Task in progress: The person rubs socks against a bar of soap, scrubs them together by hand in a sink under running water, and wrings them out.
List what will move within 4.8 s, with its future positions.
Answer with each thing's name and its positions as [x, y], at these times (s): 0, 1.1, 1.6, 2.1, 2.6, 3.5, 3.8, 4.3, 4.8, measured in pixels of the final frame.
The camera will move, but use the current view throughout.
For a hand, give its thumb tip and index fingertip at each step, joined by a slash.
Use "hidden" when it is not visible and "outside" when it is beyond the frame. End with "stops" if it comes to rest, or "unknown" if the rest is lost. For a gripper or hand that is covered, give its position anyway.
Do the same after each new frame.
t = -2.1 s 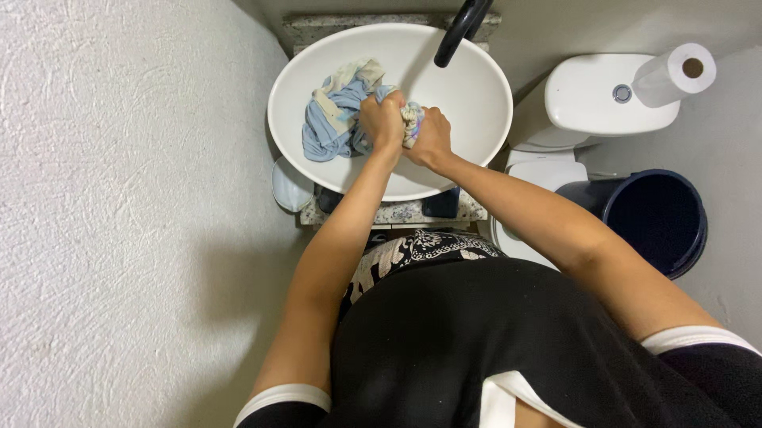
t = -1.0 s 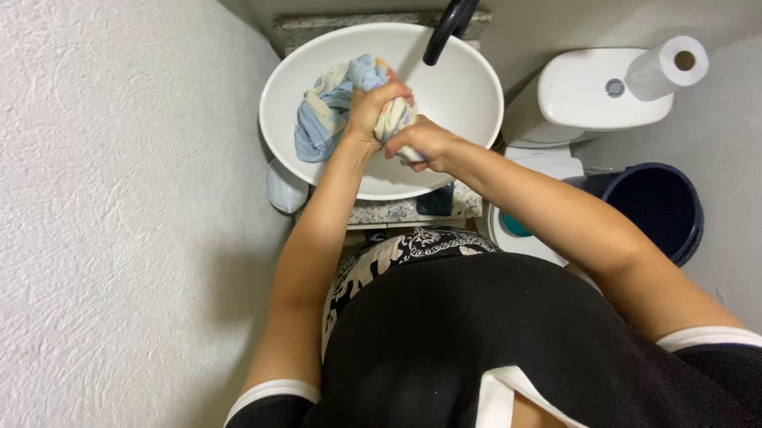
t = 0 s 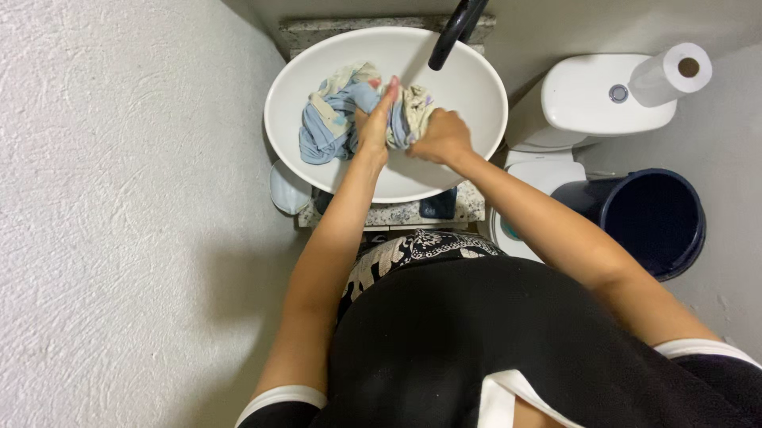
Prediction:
light blue and cream garment with purple patches: [407, 117] [430, 113] [432, 115] [434, 117] [422, 122] [415, 124] [425, 112] [421, 128] [427, 113]
left hand: [393, 84]/[382, 85] [426, 80]/[419, 100] [440, 100]/[428, 79] [429, 83]/[431, 80] [400, 76]/[400, 80] [407, 81]/[414, 82] [413, 71]/[411, 73] [401, 77]/[404, 80] [414, 85]/[409, 80]
right hand: [410, 155]/[429, 140] [462, 61]/[485, 70] unknown

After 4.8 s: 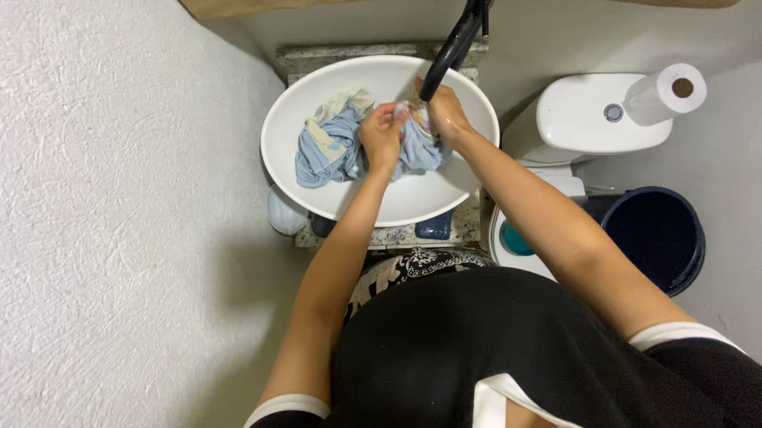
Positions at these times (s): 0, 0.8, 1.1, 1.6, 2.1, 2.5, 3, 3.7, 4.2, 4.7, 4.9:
light blue and cream garment with purple patches: [418, 138] [408, 120] [440, 133] [435, 132] [420, 130] [421, 142] [423, 136] [418, 120] [404, 144] [378, 139] [353, 118]
left hand: [405, 112]/[400, 107] [381, 95]/[423, 103] [403, 84]/[421, 95] [434, 98]/[432, 122] [416, 135]/[407, 146] [411, 97]/[419, 91] [425, 120]/[417, 116] [401, 88]/[417, 87] [403, 116]/[408, 116] [389, 126]/[374, 118] [360, 104]/[339, 83]
right hand: [418, 82]/[411, 89] [425, 74]/[418, 82] [465, 109]/[453, 122] [459, 108]/[441, 109] [423, 116]/[418, 114] [417, 121]/[406, 126] [442, 104]/[431, 114] [479, 14]/[477, 38] [441, 119]/[435, 143] [368, 169]/[360, 148] [344, 157]/[340, 117]

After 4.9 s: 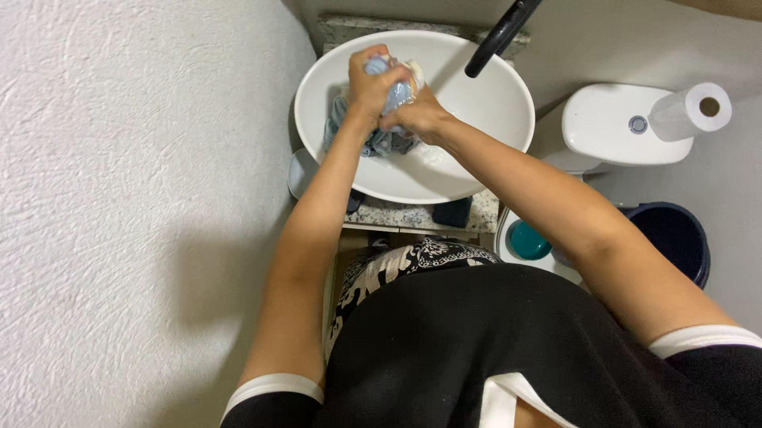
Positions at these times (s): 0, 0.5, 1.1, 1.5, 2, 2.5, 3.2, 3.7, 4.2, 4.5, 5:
light blue and cream garment with purple patches: [395, 87] [380, 74] [407, 70] [388, 73] [381, 63] [424, 24] outside [452, 3] [404, 20] [420, 56] [412, 80]
left hand: [405, 73]/[386, 50] [379, 50]/[376, 38] [414, 48]/[423, 37] [380, 41]/[380, 47] [335, 27]/[347, 23] [386, 62]/[381, 42] outside outside outside [379, 78]/[364, 3] [388, 99]/[354, 100]
right hand: [383, 124]/[383, 84] [375, 115]/[373, 85] [402, 84]/[388, 84] [372, 102]/[390, 75] [377, 99]/[390, 34] outside [522, 36]/outside [396, 77]/outside [406, 96]/[394, 52] [434, 69]/[429, 57] [437, 81]/[434, 92]

